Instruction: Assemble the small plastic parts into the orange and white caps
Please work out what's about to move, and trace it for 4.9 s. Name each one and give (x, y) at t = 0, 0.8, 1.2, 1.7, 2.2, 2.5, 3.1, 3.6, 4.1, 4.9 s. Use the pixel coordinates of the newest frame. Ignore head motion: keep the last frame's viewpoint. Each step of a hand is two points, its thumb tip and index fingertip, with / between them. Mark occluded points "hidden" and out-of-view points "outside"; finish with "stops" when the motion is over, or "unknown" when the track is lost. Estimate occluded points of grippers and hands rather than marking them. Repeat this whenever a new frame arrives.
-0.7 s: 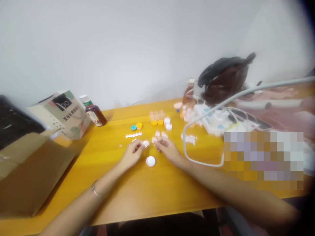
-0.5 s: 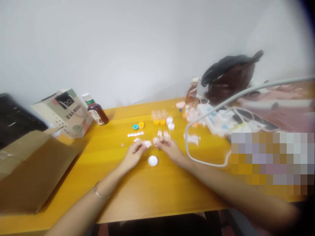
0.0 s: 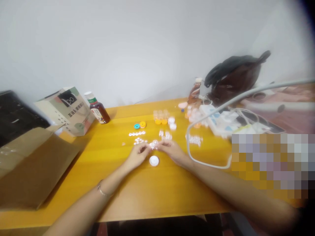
small translucent white plastic part: (152, 146) (153, 148) (152, 149) (149, 145) (148, 146) (151, 151) (151, 152) (152, 150) (151, 150) (155, 152)
small translucent white plastic part: (156, 143) (155, 144) (157, 144) (157, 146) (154, 148) (154, 152) (153, 153) (154, 152) (153, 150) (155, 143)
left hand: (151, 147)/(151, 151) (155, 152)/(156, 148) (153, 152)/(153, 150) (149, 147)/(151, 142) (148, 148)/(149, 144) (150, 152)/(154, 149) (150, 154)/(155, 150) (152, 152)/(155, 147) (151, 150)/(153, 146) (153, 152)/(159, 148)
right hand: (156, 145)/(156, 146) (156, 147)/(156, 149) (157, 147)/(158, 149) (158, 147)/(161, 151) (155, 150)/(155, 153) (156, 154)/(153, 156) (155, 153)/(156, 160) (154, 152)/(155, 158) (153, 152)/(153, 158) (159, 145)/(158, 142)

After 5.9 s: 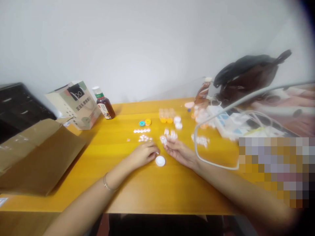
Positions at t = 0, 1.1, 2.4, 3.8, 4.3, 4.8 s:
small translucent white plastic part: (158, 151) (153, 142) (159, 148) (158, 153) stops
small translucent white plastic part: (163, 139) (163, 140) (161, 148) (159, 153) stops
left hand: (155, 153)/(160, 154) (152, 141)/(154, 139) (158, 150)/(163, 145) (160, 154)/(160, 152) (160, 157)/(161, 157) (159, 156)/(159, 156)
right hand: (166, 143)/(165, 138) (166, 144)/(165, 140) (164, 147)/(160, 146) (162, 167)/(163, 157) (161, 163)/(162, 157) (160, 162)/(160, 156)

